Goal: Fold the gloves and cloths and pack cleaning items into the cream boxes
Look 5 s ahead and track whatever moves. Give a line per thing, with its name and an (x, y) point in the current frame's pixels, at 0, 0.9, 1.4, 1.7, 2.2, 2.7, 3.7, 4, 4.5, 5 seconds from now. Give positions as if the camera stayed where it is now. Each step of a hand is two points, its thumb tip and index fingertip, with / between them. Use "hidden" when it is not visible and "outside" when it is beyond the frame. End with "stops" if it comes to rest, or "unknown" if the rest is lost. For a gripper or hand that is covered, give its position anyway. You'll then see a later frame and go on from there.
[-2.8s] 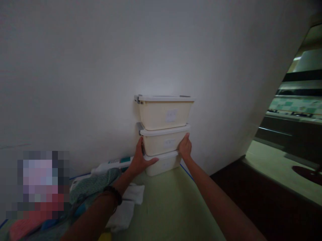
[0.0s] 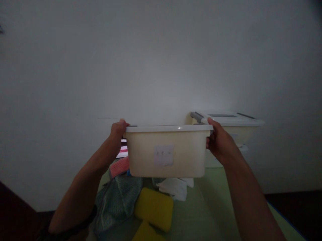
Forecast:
cream plastic storage box: (167, 153) (165, 174) (170, 191) (170, 195) stops
white box lid with grey handle: (169, 128) (164, 148) (170, 160) (169, 162) (168, 161) (167, 161) (166, 159) (167, 160) stops
left hand: (122, 119)/(130, 128) (136, 144)/(138, 148) (141, 154)/(141, 161) stops
right hand: (206, 119)/(206, 132) (189, 142)/(183, 146) (194, 156)/(189, 153) (175, 162)/(170, 161) (174, 160)/(173, 166) (174, 160)/(172, 165) (195, 154)/(194, 157) (195, 155)/(193, 156) (198, 155)/(192, 158) (199, 147)/(195, 149)

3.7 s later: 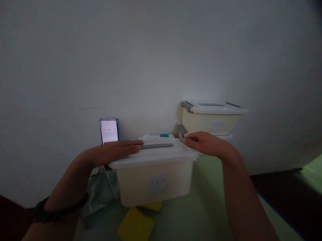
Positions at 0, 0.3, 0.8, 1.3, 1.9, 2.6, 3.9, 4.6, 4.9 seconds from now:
cream plastic storage box: (155, 179) (155, 180) (155, 180) (156, 180) (157, 182) (158, 187) (159, 188) (157, 185) (158, 179)
white box lid with grey handle: (156, 149) (156, 149) (157, 149) (157, 149) (152, 152) (156, 156) (158, 147) (162, 140) (175, 135)
right hand: (183, 141)/(182, 145) (183, 142)/(181, 144) (185, 143)/(180, 146) (187, 134)/(184, 137) (161, 142)/(163, 151) (161, 143)/(168, 152) (168, 127)/(180, 140) (165, 138)/(172, 136) (180, 118)/(190, 135)

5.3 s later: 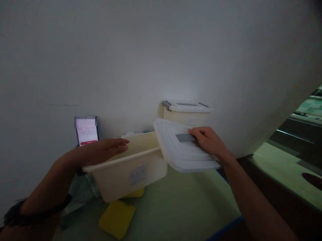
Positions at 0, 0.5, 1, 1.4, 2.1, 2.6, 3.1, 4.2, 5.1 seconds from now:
cream plastic storage box: (131, 167) (133, 166) (131, 166) (134, 165) (133, 166) (133, 165) (132, 164) (131, 148) (126, 136)
white box lid with grey handle: (187, 145) (195, 154) (191, 166) stops
left hand: (128, 149)/(130, 145) (128, 150)/(131, 148) (125, 153)/(129, 148) (125, 147)/(127, 141) (124, 151)/(126, 144) (124, 151)/(126, 145) (123, 147)/(125, 139) (96, 128)/(104, 132) unknown
right hand: (189, 130)/(198, 140) (198, 147)/(202, 155) (191, 158)/(189, 160) (175, 137)/(171, 143) (163, 140)/(161, 144) (164, 141)/(162, 145) (164, 142)/(162, 145) (166, 127)/(160, 128) (165, 120)/(160, 114)

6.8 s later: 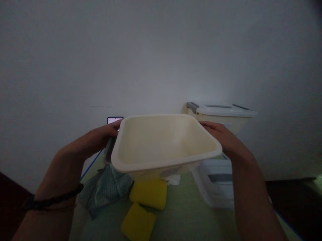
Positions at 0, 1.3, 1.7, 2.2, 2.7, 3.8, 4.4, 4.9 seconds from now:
cream plastic storage box: (164, 146) (234, 167) (237, 170) stops
left hand: (123, 138)/(138, 125) (193, 149)/(195, 140) (201, 152)/(198, 148) (175, 154)/(177, 148) (143, 162)/(145, 150) (139, 161)/(144, 157) (132, 159)/(137, 152) (134, 165)/(137, 161)
right hand: (197, 126)/(190, 126) (262, 147)/(250, 144) (269, 153)/(258, 156) (230, 149)/(221, 143) (167, 169)/(161, 158) (159, 177)/(160, 161) (164, 169)/(164, 161) (165, 172)/(163, 168)

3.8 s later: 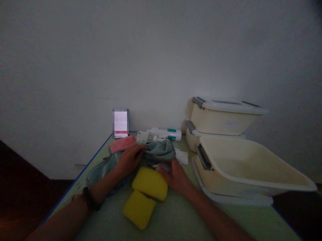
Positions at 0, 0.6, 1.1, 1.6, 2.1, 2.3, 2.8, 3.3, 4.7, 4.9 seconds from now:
grey-green cloth: (160, 151) (160, 151) (160, 151) (156, 155) (157, 153) (159, 156) (170, 138) (159, 149) (168, 148) (168, 148)
pink cloth with grey trim: (122, 144) (122, 144) (122, 144) (122, 144) (122, 144) (122, 144) (122, 144) (127, 142) (155, 152) (156, 154)
left hand: (142, 152)/(146, 149) (134, 150)/(140, 143) (136, 155)/(140, 152) (131, 153)/(133, 148) (136, 154)/(138, 148) (136, 153)/(138, 147) (134, 151)/(137, 146) (125, 146)/(127, 144) (152, 168)/(154, 159) (153, 175)/(156, 163)
right hand: (160, 168)/(162, 153) (165, 161)/(166, 153) (166, 164)/(164, 160) (167, 163)/(164, 161) (165, 159)/(164, 155) (163, 164)/(164, 163) (186, 131)/(188, 131) (167, 161)/(168, 164) (155, 166)/(154, 164) (155, 168)/(154, 167)

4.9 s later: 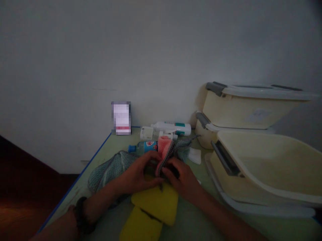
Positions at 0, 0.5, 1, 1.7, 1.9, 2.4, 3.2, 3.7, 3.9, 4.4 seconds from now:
pink cloth with grey trim: (164, 154) (164, 154) (152, 149) (159, 165) (159, 164) (156, 161) (158, 177) (154, 182) (161, 184) (158, 167)
left hand: (161, 179)/(164, 164) (156, 165)/(158, 162) (131, 141)/(132, 139) (141, 147)/(136, 145) (139, 143)/(133, 146) (148, 153)/(147, 144) (143, 149)/(143, 145) (148, 159)/(148, 158) (152, 167)/(153, 152) (130, 138)/(131, 139)
right hand: (163, 170)/(161, 168) (167, 171)/(165, 170) (178, 166)/(175, 162) (168, 199)/(166, 199) (178, 190)/(172, 186) (161, 194)/(159, 191) (187, 155)/(182, 156) (170, 169)/(171, 168) (169, 175)/(169, 165) (188, 152)/(178, 159)

